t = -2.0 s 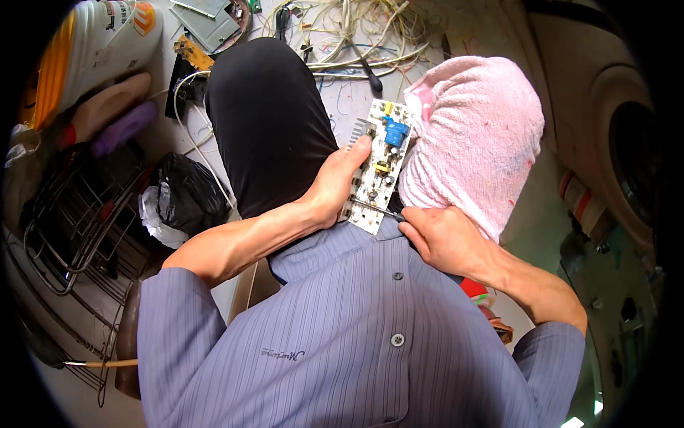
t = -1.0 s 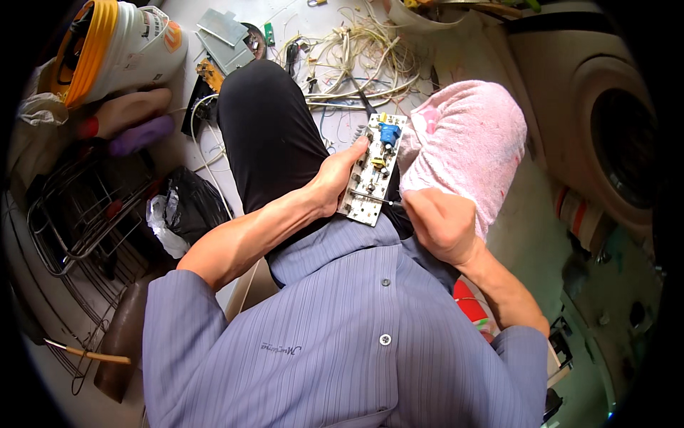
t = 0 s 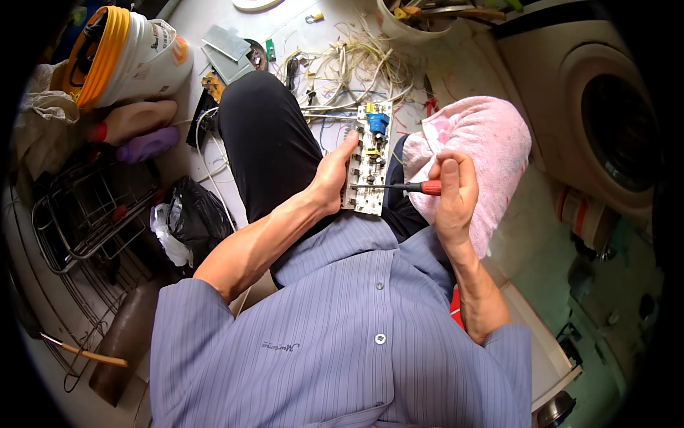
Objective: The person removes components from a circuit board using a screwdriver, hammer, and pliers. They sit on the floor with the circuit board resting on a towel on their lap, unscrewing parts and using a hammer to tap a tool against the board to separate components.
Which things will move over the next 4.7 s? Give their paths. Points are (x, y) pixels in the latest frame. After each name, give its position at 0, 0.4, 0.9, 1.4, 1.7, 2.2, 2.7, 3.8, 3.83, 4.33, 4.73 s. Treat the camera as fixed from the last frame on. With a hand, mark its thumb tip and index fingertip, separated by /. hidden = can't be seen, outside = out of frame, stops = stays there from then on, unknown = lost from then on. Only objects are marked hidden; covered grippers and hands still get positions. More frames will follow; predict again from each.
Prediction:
white circuit board with heatsink: (368, 159) (366, 154) (363, 154) (360, 151) stops
red-handled screwdriver: (409, 187) (405, 182) (404, 177) (402, 173) (405, 172) (406, 175) (405, 171) stops
left hand: (353, 135)/(383, 145) (350, 131)/(382, 143) (345, 129)/(377, 142) (343, 129)/(375, 141) (343, 128)/(375, 139) (345, 127)/(375, 138) (344, 128)/(375, 137) (343, 127)/(376, 134) stops
right hand: (434, 161)/(441, 157) (417, 168)/(432, 155) (421, 167)/(424, 166) (419, 159)/(422, 155) (422, 162)/(423, 159) (419, 168)/(423, 159) (422, 163)/(421, 147) (427, 159)/(425, 144) (427, 160)/(424, 145) (427, 164)/(426, 141) (427, 162)/(426, 140)

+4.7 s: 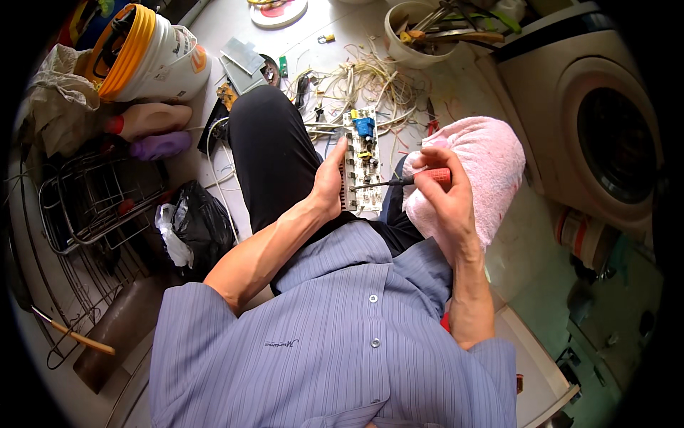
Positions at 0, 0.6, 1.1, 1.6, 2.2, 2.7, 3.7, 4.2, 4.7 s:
white circuit board with heatsink: (361, 160) (362, 161) (363, 161) (361, 160) (360, 160) (361, 160) (373, 189) (356, 153) (370, 173)
red-handled screwdriver: (403, 181) (405, 185) (406, 183) (405, 184) (405, 185) (443, 162) (448, 193) (434, 181) (443, 178)
left hand: (343, 139)/(376, 147) (345, 139)/(377, 146) (341, 138)/(375, 144) (338, 138)/(373, 142) (337, 138)/(375, 144) (337, 137)/(375, 145) (381, 174)/(383, 183) (354, 120)/(358, 125) (342, 167)/(342, 164)
right hand: (422, 175)/(422, 155) (422, 170)/(422, 155) (423, 176)/(423, 158) (424, 170)/(424, 153) (419, 177)/(424, 153) (475, 163)/(481, 142) (426, 135)/(426, 130) (386, 143)/(387, 152) (395, 160)/(402, 159)

